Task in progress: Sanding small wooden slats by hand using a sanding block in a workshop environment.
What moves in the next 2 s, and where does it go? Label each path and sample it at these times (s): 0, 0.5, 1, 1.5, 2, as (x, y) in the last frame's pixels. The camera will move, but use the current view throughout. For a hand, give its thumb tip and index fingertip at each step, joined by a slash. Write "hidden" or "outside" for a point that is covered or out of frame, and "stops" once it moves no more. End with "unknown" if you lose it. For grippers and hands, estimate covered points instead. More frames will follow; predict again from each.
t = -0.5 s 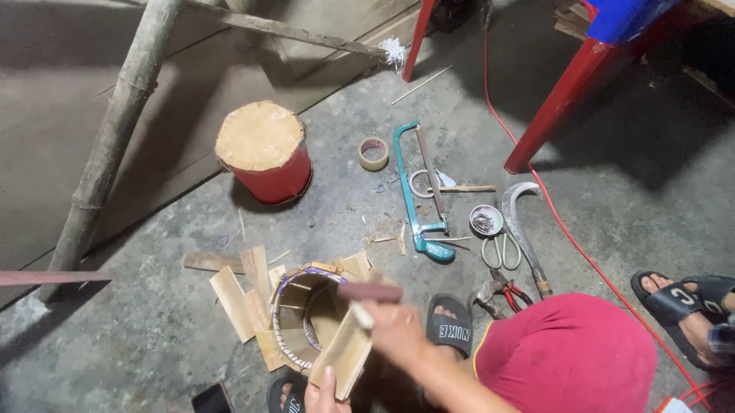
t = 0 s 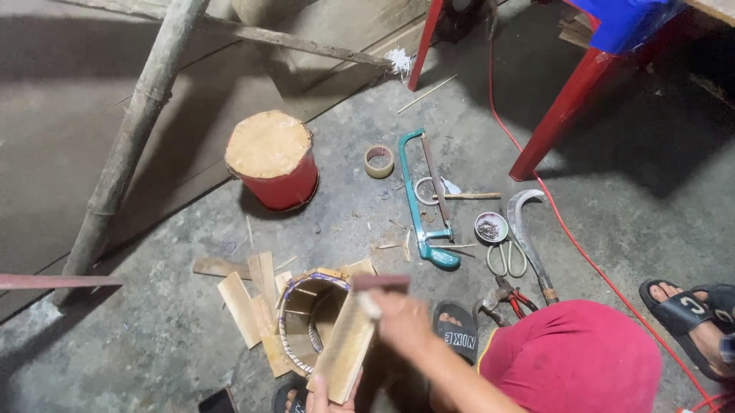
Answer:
wooden sanding block with reddish sandpaper: (378, 291) (368, 291) (363, 292) (348, 319) (346, 342)
pale wooden slat: (347, 349) (349, 343) (350, 337) (353, 330) (352, 327)
right hand: (377, 316)/(366, 299) (365, 321)/(356, 298) (358, 339)/(353, 295) (352, 344)/(342, 326) (349, 358)/(331, 340)

